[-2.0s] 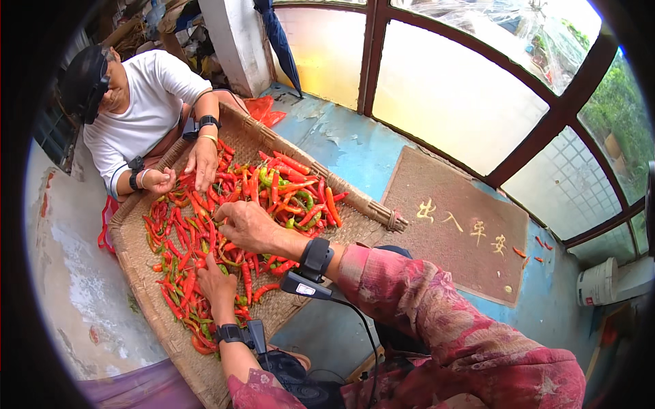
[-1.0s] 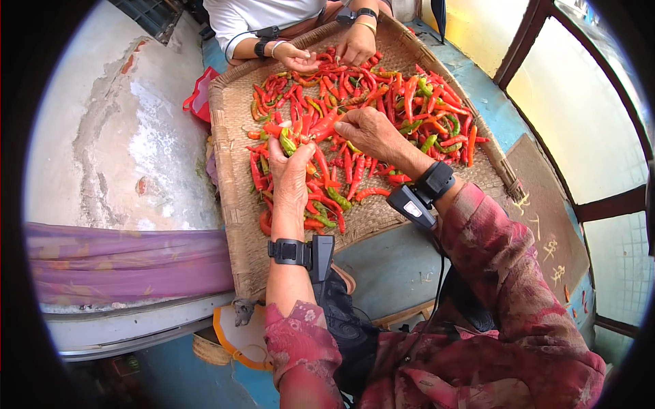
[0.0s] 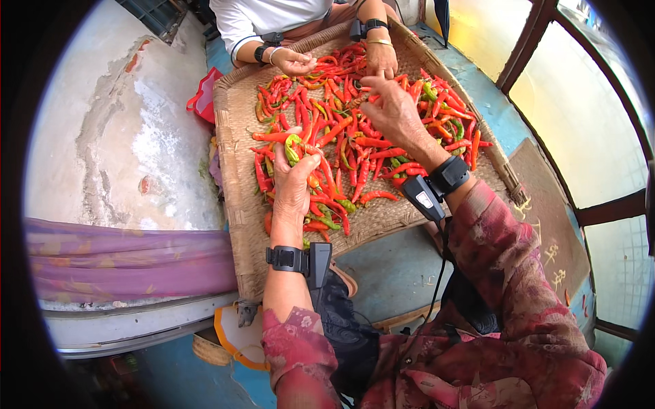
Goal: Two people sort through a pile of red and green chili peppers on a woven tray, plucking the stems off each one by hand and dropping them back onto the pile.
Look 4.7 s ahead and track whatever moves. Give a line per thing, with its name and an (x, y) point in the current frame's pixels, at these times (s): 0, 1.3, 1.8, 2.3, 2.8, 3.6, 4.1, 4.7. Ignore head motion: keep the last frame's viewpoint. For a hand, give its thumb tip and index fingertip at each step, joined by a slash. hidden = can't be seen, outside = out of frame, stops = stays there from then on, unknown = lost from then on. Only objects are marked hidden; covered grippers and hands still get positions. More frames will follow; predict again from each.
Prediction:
wrinkled light green chili: (292, 149) (296, 147) (314, 153) (290, 149) (311, 149) (329, 155) (315, 150) (321, 151)
bunch of red chilies: (310, 155) (312, 144) (327, 148) (312, 165) (330, 174) (341, 188) (333, 184) (336, 191)
long red chili: hidden hidden hidden (313, 137) (336, 131) (346, 118) hidden hidden
orange-red chili: hidden hidden hidden hidden hidden (346, 155) (332, 141) (347, 115)
left hand: (316, 154)/(299, 129) (324, 152)/(306, 125) (339, 160)/(321, 128) (314, 162)/(308, 129) (327, 162)/(327, 132) (348, 170)/(346, 137) (335, 161)/(328, 128) (341, 166)/(330, 128)
right hand: (364, 110)/(362, 88) (338, 127)/(346, 135) (345, 115)/(345, 133) (388, 87)/(381, 97) (357, 95)/(353, 111) (342, 118)/(348, 129) (354, 108)/(353, 123) (374, 85)/(373, 98)

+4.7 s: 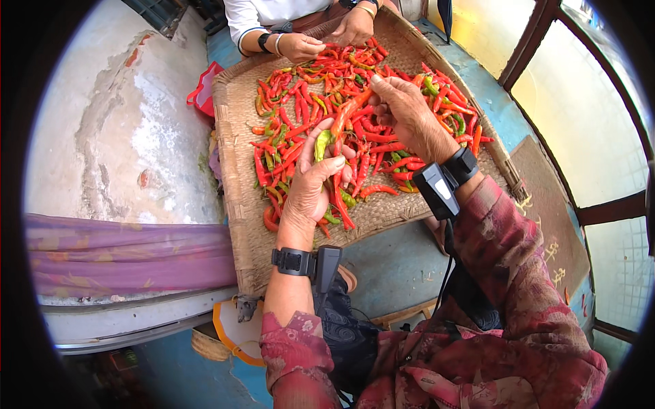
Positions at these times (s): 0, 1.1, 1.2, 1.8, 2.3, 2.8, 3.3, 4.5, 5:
wrinkled light green chili: (322, 144) (366, 106) (367, 105) (367, 105) (367, 105) (367, 105) (367, 105) hidden hidden
bunch of red chilies: (337, 184) (328, 182) (325, 181) (322, 182) (326, 180) (317, 175) hidden hidden hidden
bunch of red and orange chilies: hidden hidden hidden hidden hidden hidden hidden (361, 128) (344, 155)
left hand: (342, 159)/(331, 121) (323, 142)/(324, 139) (319, 140)/(321, 139) (314, 143)/(318, 144) (316, 137)/(321, 140) (294, 139)/(307, 142) (314, 134)/(315, 132) (369, 133)/(361, 113) (354, 137)/(348, 120)
right hand: (375, 79)/(375, 92) (358, 95)/(364, 94) (349, 114)/(358, 112) (352, 142)/(353, 138) (333, 164)/(333, 154) (368, 95)/(376, 91) (351, 139)/(355, 132) (389, 100)/(389, 95) (357, 116)/(363, 109)

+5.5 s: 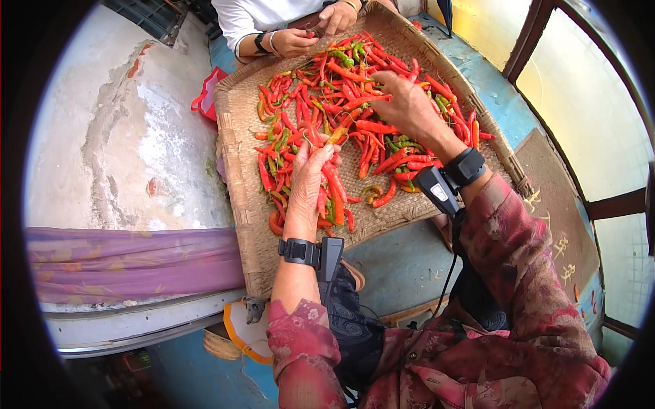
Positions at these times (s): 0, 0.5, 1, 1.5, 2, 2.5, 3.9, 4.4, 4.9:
bunch of red and orange chilies: (330, 169) (338, 169) (336, 171) (347, 178) (339, 175) (334, 171) (326, 155) (319, 163) hidden
yellow-orange chili: (341, 130) (349, 137) (362, 98) hidden hidden hidden hidden hidden hidden
left hand: (330, 143)/(330, 137) (339, 147)/(339, 136) (335, 147)/(334, 139) (364, 156)/(365, 150) (339, 150)/(344, 139) (328, 144)/(332, 134) (324, 141)/(318, 128) (304, 137)/(312, 136) (391, 132)/(397, 138)
right hand: (380, 100)/(380, 77) (368, 130)/(366, 125) (386, 104)/(386, 98) (341, 139)/(351, 142) (390, 66)/(381, 76) (351, 144)/(347, 135) (334, 166)/(357, 162) (363, 135)/(370, 133) (383, 113)/(391, 114)

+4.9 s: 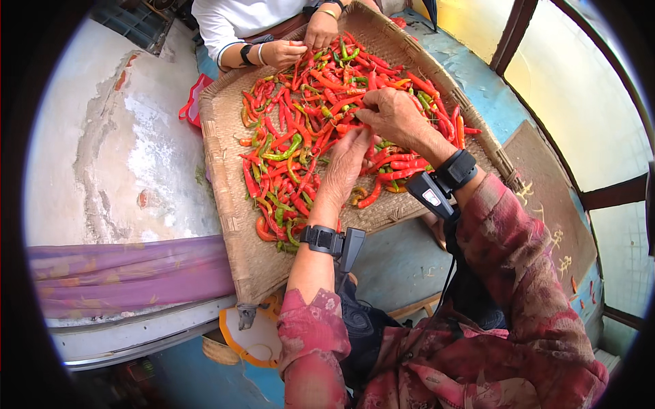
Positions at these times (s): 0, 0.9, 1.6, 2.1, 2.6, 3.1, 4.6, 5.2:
bunch of long red chilies: hidden (363, 126) (332, 168) (311, 178) (310, 175) (302, 187) hidden hidden
left hand: (372, 133)/(379, 138) (370, 133)/(342, 108) (337, 164)/(310, 133) (318, 177)/(306, 157) (317, 175)/(309, 158) (293, 168)/(288, 161) (302, 162)/(302, 155) (311, 156)/(311, 155)
right hand: (362, 114)/(371, 114) (389, 92)/(392, 85) (347, 135)/(344, 118) (346, 133)/(343, 126) (358, 130)/(354, 125) (394, 92)/(394, 73) (333, 132)/(337, 144) (324, 165)/(323, 160)

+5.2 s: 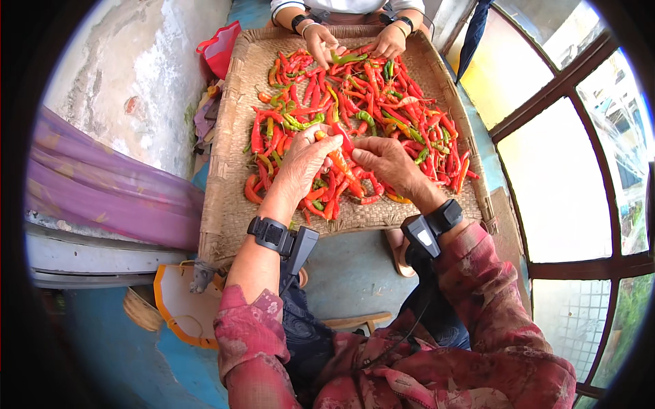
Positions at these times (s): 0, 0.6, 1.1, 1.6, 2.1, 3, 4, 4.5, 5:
thick red chili: (345, 142) (401, 106) hidden hidden hidden hidden hidden hidden hidden
pale orange chili: (339, 162) (354, 159) (409, 117) (425, 121) hidden hidden hidden hidden hidden
small orange chili: hidden (330, 141) (330, 137) (370, 131) (406, 127) hidden hidden hidden hidden
bunch of red chilies: hidden hidden hidden hidden hidden (328, 144) (350, 147) (352, 139) (365, 140)
left hand: (342, 136)/(339, 136) (345, 143)/(343, 142) (340, 138)/(339, 134) (375, 129)/(369, 126) (338, 182)/(338, 159) (342, 141)/(338, 136) (355, 138)/(359, 138) (362, 137)/(362, 135) (369, 122)/(377, 127)
right hand: (350, 149)/(344, 146) (375, 132)/(368, 147) (412, 122)/(406, 124) (374, 145)/(377, 154) (424, 113)/(422, 110) (401, 105)/(393, 116) (432, 111)/(443, 104) (400, 119)/(396, 127) (371, 152)/(370, 148)

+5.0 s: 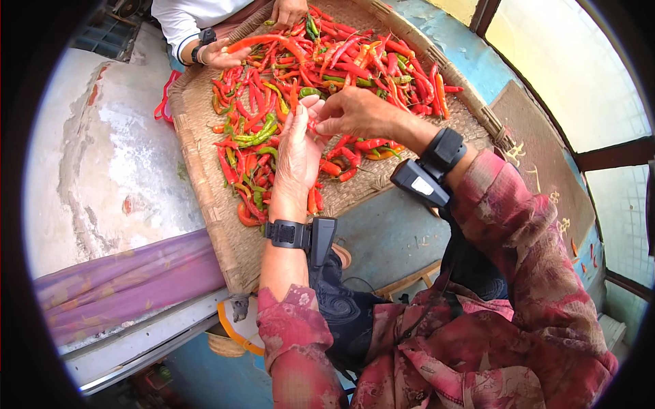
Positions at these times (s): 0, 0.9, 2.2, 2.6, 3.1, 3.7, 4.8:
red chili: hidden (325, 127) (347, 111) hidden hidden hidden hidden
bunch of green and red chilies: hidden hidden hidden hidden (328, 129) (281, 128) (272, 154)
left hand: (298, 104)/(316, 98) (327, 149)/(325, 135) (347, 113)/(355, 124) (327, 129)/(298, 104) (327, 140)/(319, 122) (298, 128)/(289, 120) (268, 135)/(260, 130)
right hand: (319, 130)/(322, 122) (352, 77)/(364, 76) (329, 103)/(343, 108) (362, 47)/(365, 44) (328, 74)/(328, 83) (290, 113)/(306, 122) (310, 87)/(313, 88)

